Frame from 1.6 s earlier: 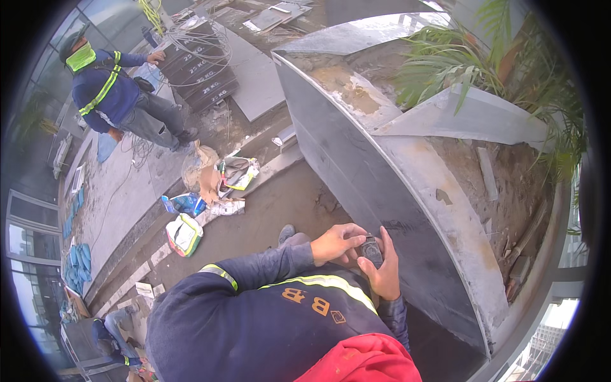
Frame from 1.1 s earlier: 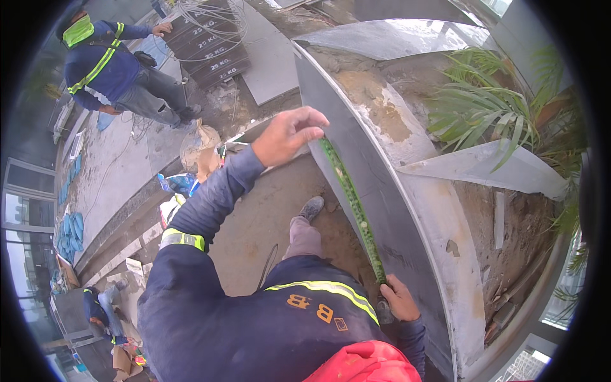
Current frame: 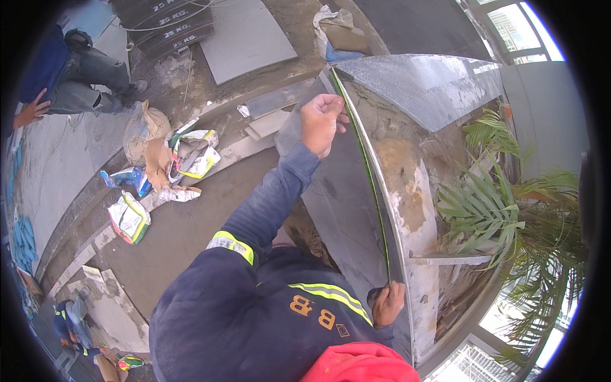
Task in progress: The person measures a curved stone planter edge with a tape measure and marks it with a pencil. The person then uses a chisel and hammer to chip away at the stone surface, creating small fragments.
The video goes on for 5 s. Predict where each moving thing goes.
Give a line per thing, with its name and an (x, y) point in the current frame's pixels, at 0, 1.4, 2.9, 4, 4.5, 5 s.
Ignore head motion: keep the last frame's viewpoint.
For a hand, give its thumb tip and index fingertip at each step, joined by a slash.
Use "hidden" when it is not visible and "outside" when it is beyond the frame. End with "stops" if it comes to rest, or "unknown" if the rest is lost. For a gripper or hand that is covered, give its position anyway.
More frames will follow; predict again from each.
tape measure with green blade: (373, 186) (368, 184) (356, 187) (359, 182) (361, 187) (372, 231)
left hand: (340, 98)/(342, 102) (330, 93)/(333, 96) (320, 70)/(321, 81) (323, 72)/(317, 85) (320, 67)/(320, 76) (311, 61)/(308, 66)
right hand: (387, 288)/(388, 285) (389, 289)/(390, 283) (381, 285)/(379, 293) (376, 274)/(376, 282) (378, 280)/(379, 288) (396, 332)/(393, 335)

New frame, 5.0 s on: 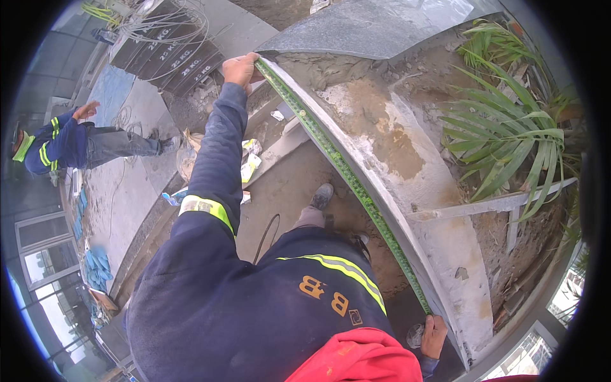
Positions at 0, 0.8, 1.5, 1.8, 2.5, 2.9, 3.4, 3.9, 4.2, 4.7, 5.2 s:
tape measure with green blade: (355, 186) (406, 304) (382, 228) (379, 219) (390, 226) (421, 277) (405, 315) (432, 335) (444, 315) (451, 316) (453, 316)
left hand: (256, 55)/(259, 59) (236, 38)/(242, 45) (248, 52)/(249, 56) (250, 54)/(254, 57) (218, 48)/(222, 49) (434, 195)/(447, 154) (394, 320)/(409, 297) (329, 172)/(314, 162) (412, 212)/(399, 205) (392, 200)/(381, 194) (392, 206)/(382, 197)
right hand: (431, 318)/(429, 322) outside (452, 376)/(450, 375) (452, 372)/(451, 371) (451, 371)/(452, 371) (434, 327)/(450, 325) (423, 324)/(426, 315) (463, 375)/(465, 371) (463, 342)/(462, 335) (467, 348)/(462, 343) (468, 346)/(462, 342)

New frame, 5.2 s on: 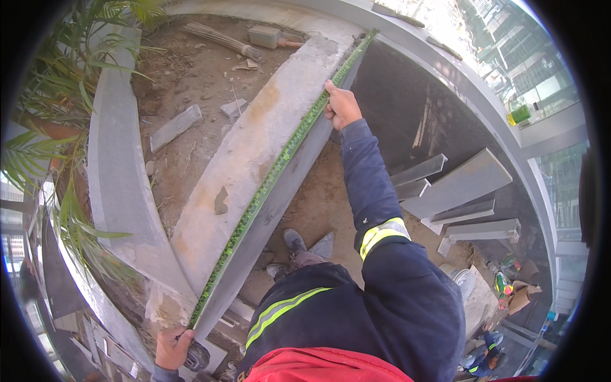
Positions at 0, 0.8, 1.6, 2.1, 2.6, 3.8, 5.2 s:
tape measure with green blade: (266, 184) (266, 196) (227, 267) (207, 331) (190, 345) (186, 351) (201, 333)
left hand: (190, 333)/(190, 337) (187, 343)/(187, 345) (179, 356)/(181, 357) outside stops
right hand: (326, 81)/(324, 96) (332, 82)/(330, 97) (332, 93)/(327, 105) (309, 130)/(311, 141) (222, 222)/(228, 229) (168, 270)/(175, 269) (263, 205)/(264, 201)

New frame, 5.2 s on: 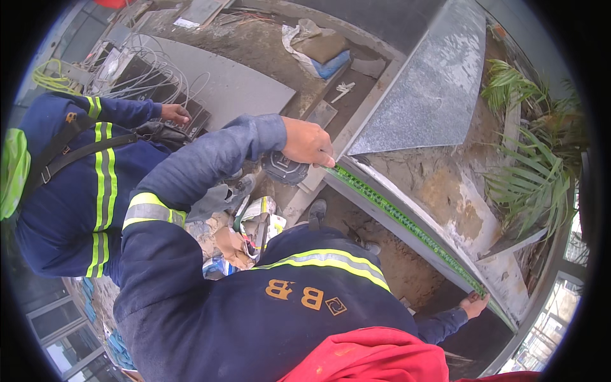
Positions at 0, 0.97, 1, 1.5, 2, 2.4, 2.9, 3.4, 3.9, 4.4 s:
left hand: (332, 164)/(318, 164) (342, 161)/(319, 159) (343, 161)/(319, 159) (343, 156)/(323, 156) (340, 155)/(324, 152) stops

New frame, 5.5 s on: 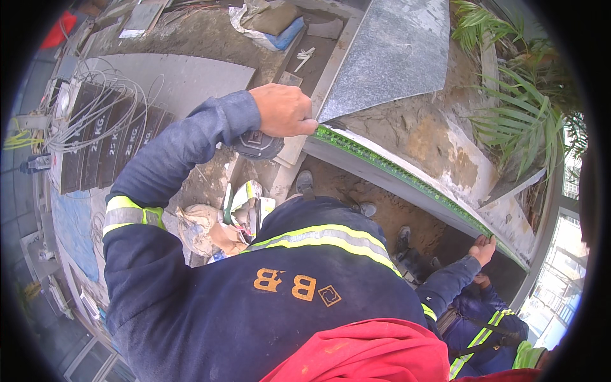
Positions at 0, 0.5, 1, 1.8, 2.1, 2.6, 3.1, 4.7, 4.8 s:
tape measure with green blade: (406, 177) (407, 176) (429, 201) (473, 212) (486, 236) (497, 231) (515, 235) (548, 263) (549, 263)
left hand: (311, 124)/(293, 121) (312, 125)/(295, 122) (295, 133)/(278, 132) (270, 114)/(246, 116) (280, 129)/(250, 132) (288, 137)/(257, 143) (350, 185)/(309, 183) outside outside
right hand: (495, 236)/(490, 235) (495, 237)/(491, 235) (488, 240)/(489, 239) (514, 246)/(514, 244) (515, 255)/(514, 250) (519, 253)/(518, 250) (528, 260)/(526, 258) (576, 198)/(575, 195) (578, 199)/(576, 196)

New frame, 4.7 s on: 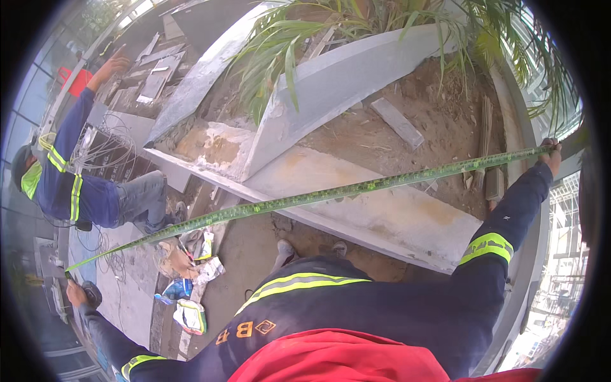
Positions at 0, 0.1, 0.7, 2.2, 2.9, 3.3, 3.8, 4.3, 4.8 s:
tape measure with green blade: (310, 198) (293, 191) (225, 191) (242, 142) hidden hidden hidden (318, 256) (320, 254)
long grey stone slab with angled ends: (339, 81) (339, 81) (339, 81) (347, 76) (378, 93) (378, 111) (373, 114) (380, 112) (380, 112)
left hand: (68, 275)/(73, 280) (70, 281)/(75, 286) (128, 282)/(129, 287) (273, 122)/(258, 109) (292, 156)/(287, 144) (306, 170)/(306, 166) (307, 182)/(305, 168) (344, 228)/(343, 208) (328, 239)/(308, 200)
right hand: (556, 138)/(552, 135) (560, 136)/(555, 133) (533, 50)/(531, 47) (353, 22)/(393, 29) (395, 76)/(413, 71) (413, 111)/(427, 98) (411, 128)/(422, 114) (399, 144)/(408, 123) (323, 246)/(306, 224)

